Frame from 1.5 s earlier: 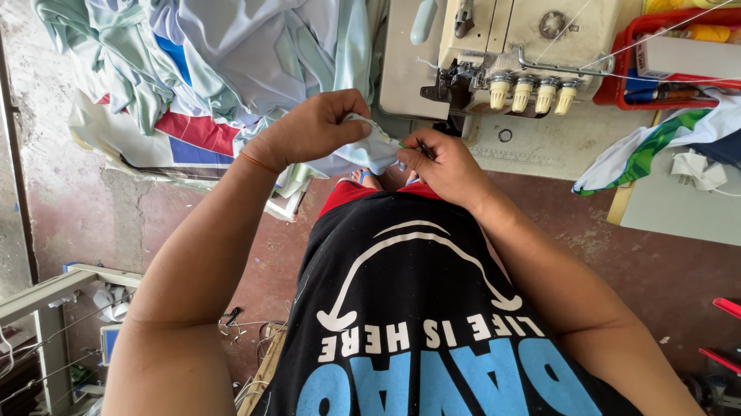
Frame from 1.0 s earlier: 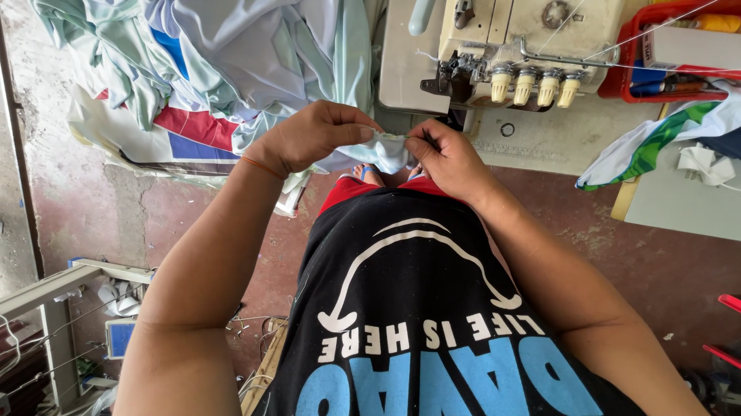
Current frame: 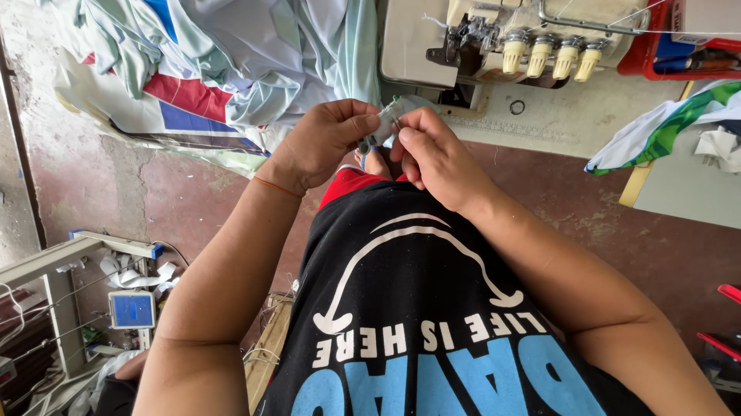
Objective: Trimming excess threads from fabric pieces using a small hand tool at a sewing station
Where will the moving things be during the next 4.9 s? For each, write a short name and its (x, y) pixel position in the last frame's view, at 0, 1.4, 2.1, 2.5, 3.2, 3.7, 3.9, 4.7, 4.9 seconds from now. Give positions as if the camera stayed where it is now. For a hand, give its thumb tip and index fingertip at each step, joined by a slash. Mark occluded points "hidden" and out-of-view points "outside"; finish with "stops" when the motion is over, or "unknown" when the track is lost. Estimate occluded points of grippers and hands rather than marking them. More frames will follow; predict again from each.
small dark thread snips: (397, 127) (393, 141) (391, 137) (392, 135) (397, 138) (397, 134) (397, 132) (403, 121) (417, 104)
left hand: (383, 121)/(384, 117) (374, 122)/(380, 117) (372, 117)/(377, 113) (375, 114)/(380, 110) (385, 118)/(385, 118) (381, 109)/(382, 111) (380, 109)/(382, 111) (380, 98)/(382, 99) (372, 97)/(376, 97)
right hand: (406, 129)/(394, 131) (392, 128)/(381, 133) (391, 125)/(380, 128) (392, 122)/(382, 126) (394, 120)/(389, 129) (391, 119)/(389, 125) (391, 119)/(387, 125) (398, 103)/(393, 113) (394, 101)/(399, 85)

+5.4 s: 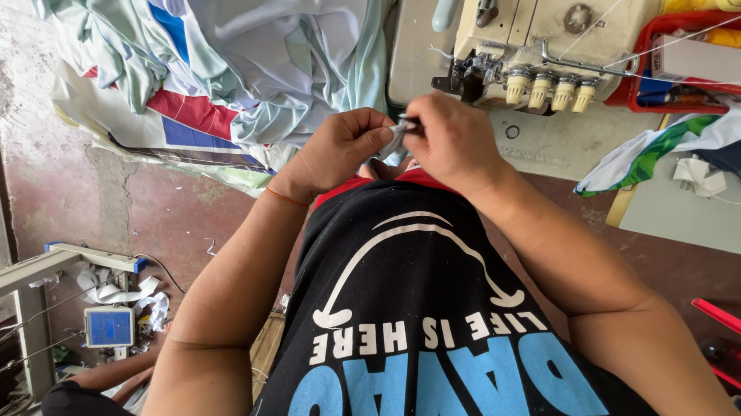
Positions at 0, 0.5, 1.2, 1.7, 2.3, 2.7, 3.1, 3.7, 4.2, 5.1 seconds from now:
pale blue-green fabric piece: (395, 136) (389, 140) (379, 136) (376, 141) (390, 149) (385, 147) (378, 147) (374, 149) stops
small dark thread snips: (412, 122) (418, 120) (400, 105) (413, 115) (429, 123) (425, 128) (408, 135) (405, 134) (395, 131) (401, 143)
left hand: (389, 132)/(393, 133) (383, 128)/(387, 131) (370, 131)/(370, 125) (382, 125)/(377, 123) (393, 146)/(393, 137) (394, 138)/(392, 135) (397, 141)/(396, 132) (394, 142)/(394, 135) (394, 141)/(392, 136) (387, 145)/(385, 140)
right hand: (408, 122)/(414, 113) (403, 115)/(402, 115) (411, 111)/(408, 103) (396, 124)/(393, 129) (411, 126)/(407, 129) (416, 129)/(408, 121) (408, 140)/(403, 119) (404, 140)/(399, 119) (404, 137)/(396, 123) (402, 147)/(397, 133)

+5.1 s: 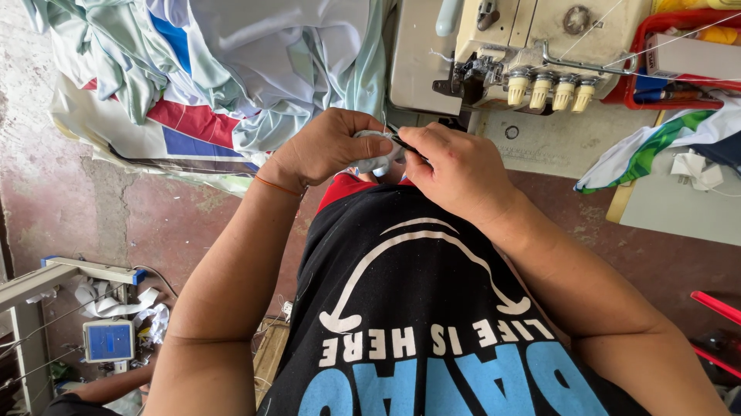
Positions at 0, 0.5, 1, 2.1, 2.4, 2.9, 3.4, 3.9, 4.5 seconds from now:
pale blue-green fabric piece: (377, 157) (376, 162) (377, 166) (382, 155) (377, 159) (373, 167) stops
small dark thread snips: (406, 146) (406, 148) (391, 144) (413, 147) (410, 149) (405, 155) (393, 156) stops
left hand: (392, 149)/(389, 144) (398, 159)/(394, 151) (396, 161)/(393, 155) (391, 153)/(390, 140) (389, 155)/(389, 140) (392, 165)/(389, 152) (393, 171)/(391, 160) (395, 167)/(391, 158) (393, 163)/(391, 156)
right hand: (407, 150)/(402, 136) (403, 155)/(400, 138) (404, 156)/(391, 141) (411, 156)/(417, 135) (412, 154)/(411, 139) (410, 159)/(407, 145) (412, 164)/(395, 154) (412, 159)/(400, 147) (410, 158)/(396, 145)

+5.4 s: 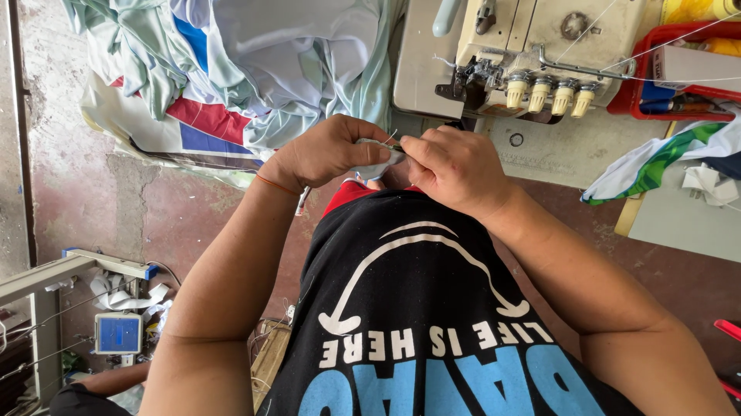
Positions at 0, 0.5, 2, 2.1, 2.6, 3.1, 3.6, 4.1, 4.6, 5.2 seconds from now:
pale blue-green fabric piece: (374, 165) (378, 166) (384, 154) (384, 155) (379, 156) (378, 153) (377, 153) (374, 156) (375, 143) (377, 127)
small dark thread snips: (397, 148) (398, 148) (413, 144) (412, 143) (406, 138) (405, 134) (402, 134) (390, 134) (422, 132) (416, 117)
left hand: (392, 156)/(395, 151) (387, 152)/(394, 149) (393, 146)/(394, 136) (392, 144)/(395, 137) (389, 141)/(387, 137) (388, 137)/(386, 135) (391, 139)/(387, 136) (388, 143)/(384, 138) (364, 133)/(376, 123) (377, 118)/(372, 112)
right hand: (409, 154)/(399, 143) (412, 153)/(401, 145) (411, 150)/(414, 133) (413, 147)/(414, 130) (405, 145)/(408, 128) (403, 138)/(407, 124) (399, 139)/(404, 125) (404, 142)/(392, 131) (396, 139)/(403, 133) (390, 123)/(384, 108)

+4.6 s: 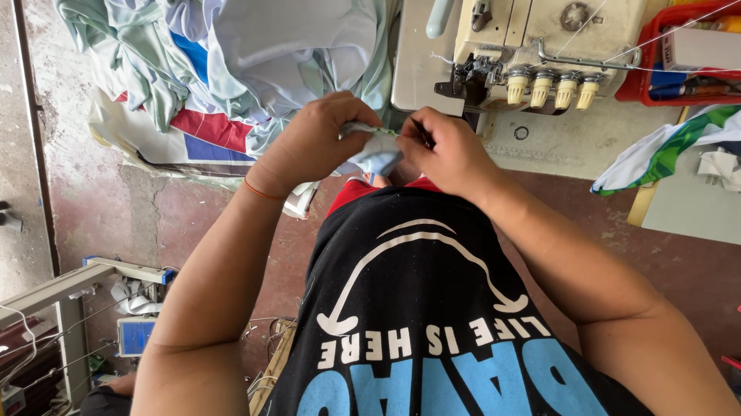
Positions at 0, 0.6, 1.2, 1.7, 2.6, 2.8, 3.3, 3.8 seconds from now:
pale blue-green fabric piece: (376, 148) (377, 133) (382, 142) (390, 156) (383, 158) (383, 158) (395, 160) (403, 136)
small dark thread snips: (424, 134) (416, 121) (415, 130) (419, 126) (415, 130) (412, 128) (425, 131) (420, 140)
left hand: (365, 138)/(376, 128) (377, 124)/(371, 119) (398, 173)/(389, 169) (381, 174)/(379, 175) (374, 173)/(373, 181) (377, 165)/(378, 172) (385, 164)/(392, 164) (398, 146)/(396, 141)
right hand: (397, 142)/(404, 136) (390, 129)/(383, 113) (402, 153)/(381, 126) (400, 146)/(403, 146) (392, 134)/(412, 147) (390, 134)/(409, 147) (400, 130)/(409, 144) (410, 148)/(415, 127)

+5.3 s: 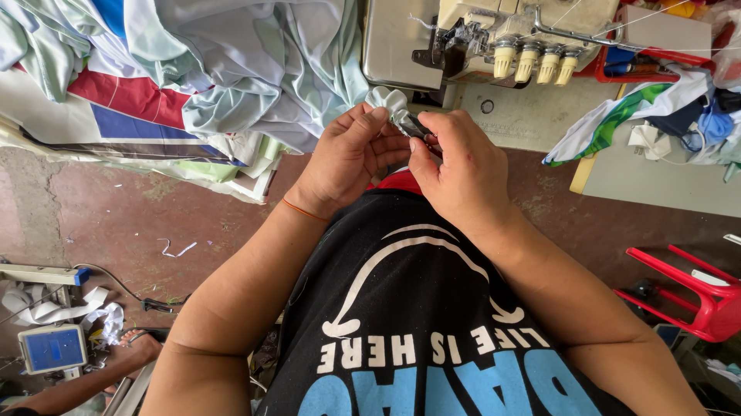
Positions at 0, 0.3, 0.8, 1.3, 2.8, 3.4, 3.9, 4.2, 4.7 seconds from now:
pale blue-green fabric piece: (386, 102) (384, 104) (393, 105) (397, 109) (394, 105) (393, 103) (393, 106) (400, 129) (399, 134)
small dark thread snips: (418, 131) (416, 131) (426, 127) (448, 124) (429, 134) (425, 123) (440, 131) (447, 112) (445, 113)
left hand: (383, 110)/(383, 125) (380, 113)/(382, 129) (391, 115)/(393, 130) (393, 116)/(394, 130) (390, 113)/(393, 127) (393, 113)/(395, 126) (389, 111)/(387, 126) (389, 108)/(381, 103) (392, 119)/(396, 126)
right hand: (414, 139)/(424, 120) (410, 138)/(421, 120) (420, 138)/(430, 112) (441, 127)/(446, 105) (424, 138)/(431, 118) (425, 129)/(427, 109) (418, 119)/(421, 120) (423, 117)/(417, 127) (425, 127)/(423, 128)

